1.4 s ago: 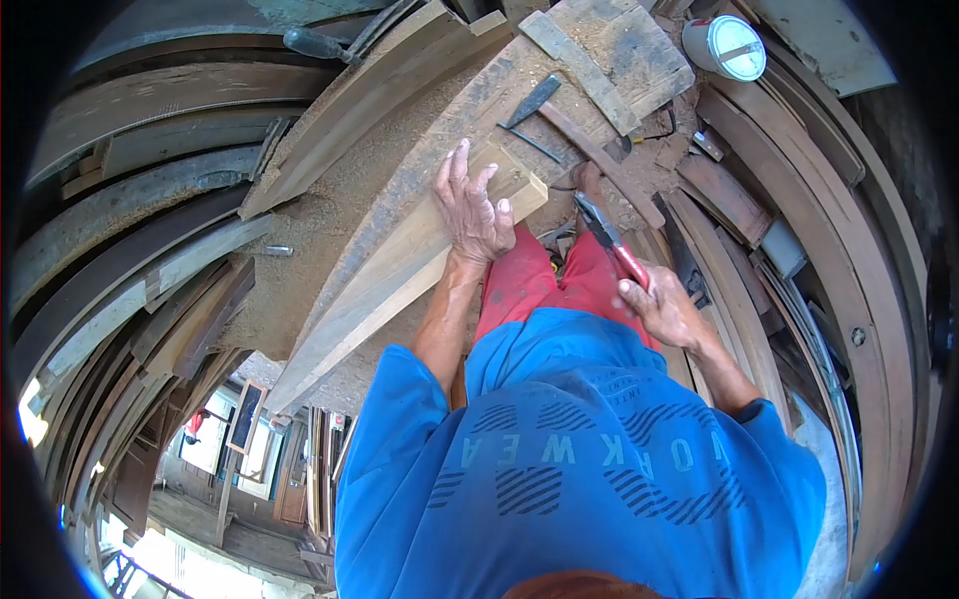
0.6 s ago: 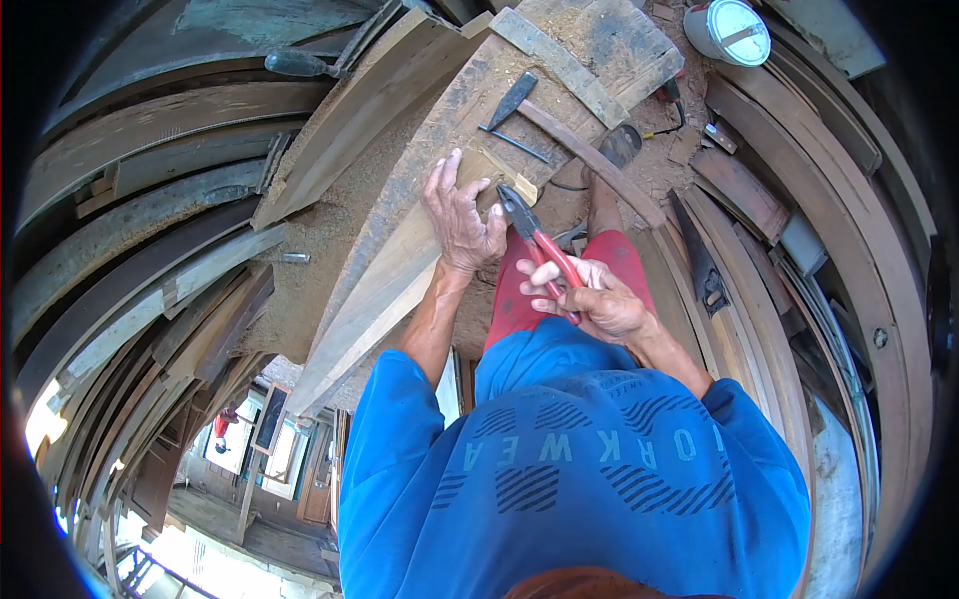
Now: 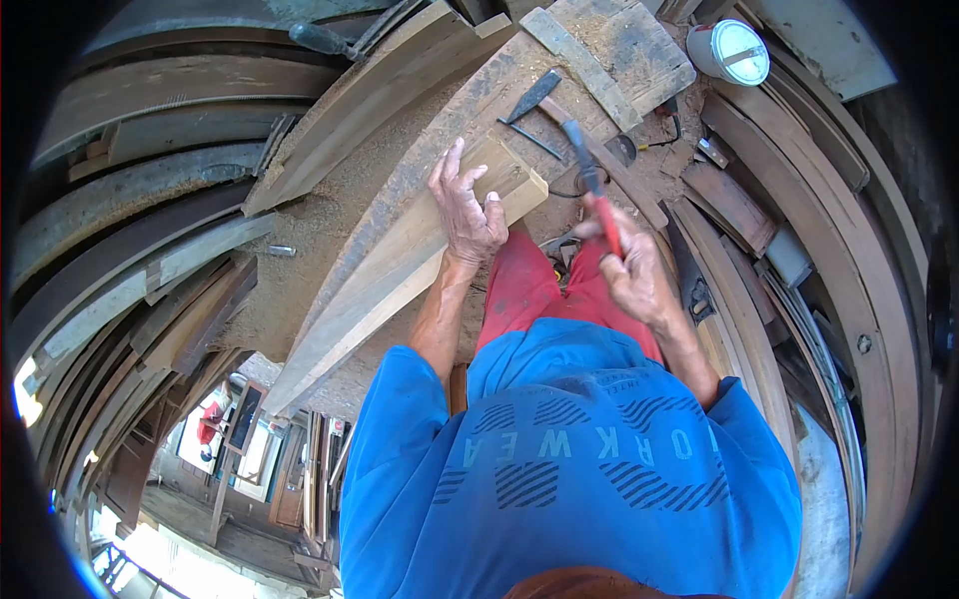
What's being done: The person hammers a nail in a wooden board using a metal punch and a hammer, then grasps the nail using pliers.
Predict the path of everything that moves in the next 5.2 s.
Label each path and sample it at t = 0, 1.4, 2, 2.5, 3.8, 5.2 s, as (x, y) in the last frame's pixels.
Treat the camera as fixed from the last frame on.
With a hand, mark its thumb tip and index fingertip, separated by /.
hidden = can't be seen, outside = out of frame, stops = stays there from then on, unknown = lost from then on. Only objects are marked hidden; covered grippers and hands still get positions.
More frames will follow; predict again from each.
red-handled pliers: (596, 192) (493, 271) (485, 240) (513, 267) (490, 270) (492, 256)
long pale wooden board: (405, 262) (375, 287) (374, 271) (364, 266) (397, 277) (396, 283)
left hand: (494, 195)/(486, 167) (474, 266)/(445, 204) (443, 249)/(402, 153) (434, 231)/(396, 134) (442, 222)/(397, 196) (444, 224)/(397, 194)
right hand: (613, 263)/(584, 215) (512, 316)/(491, 299) (505, 285)/(490, 279) (527, 318)/(508, 301) (517, 298)/(498, 291) (500, 275)/(502, 288)

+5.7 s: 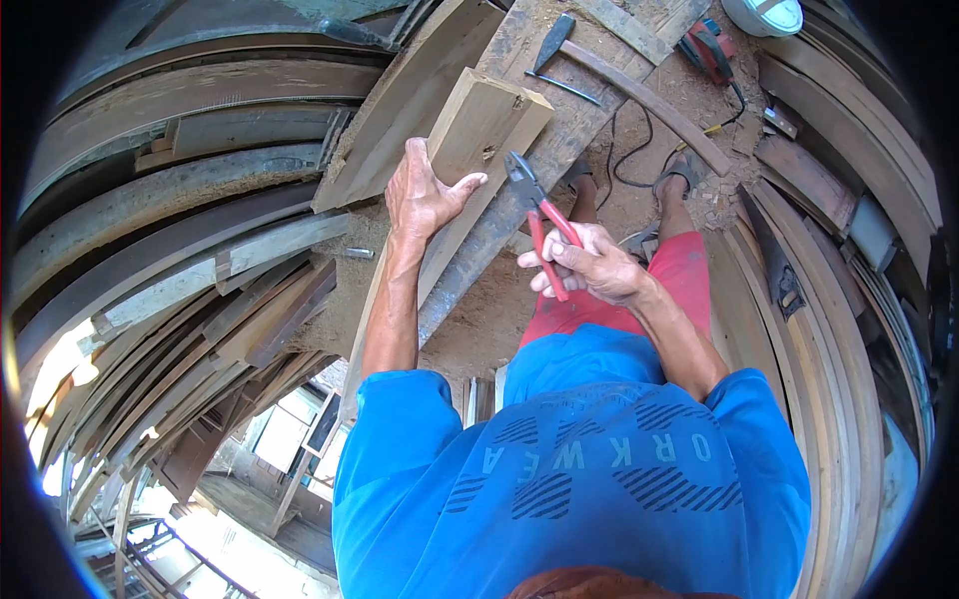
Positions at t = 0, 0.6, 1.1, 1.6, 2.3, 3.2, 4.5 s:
red-handled pliers: (541, 213) (520, 206) (520, 202) (540, 204) (518, 206) (522, 204) (524, 212)
right hand: (553, 241)/(545, 255) (537, 223)/(527, 242) (529, 213)/(527, 235) (540, 232)/(531, 244) (528, 216)/(522, 235) (524, 222)/(530, 243) (530, 213)/(528, 241)

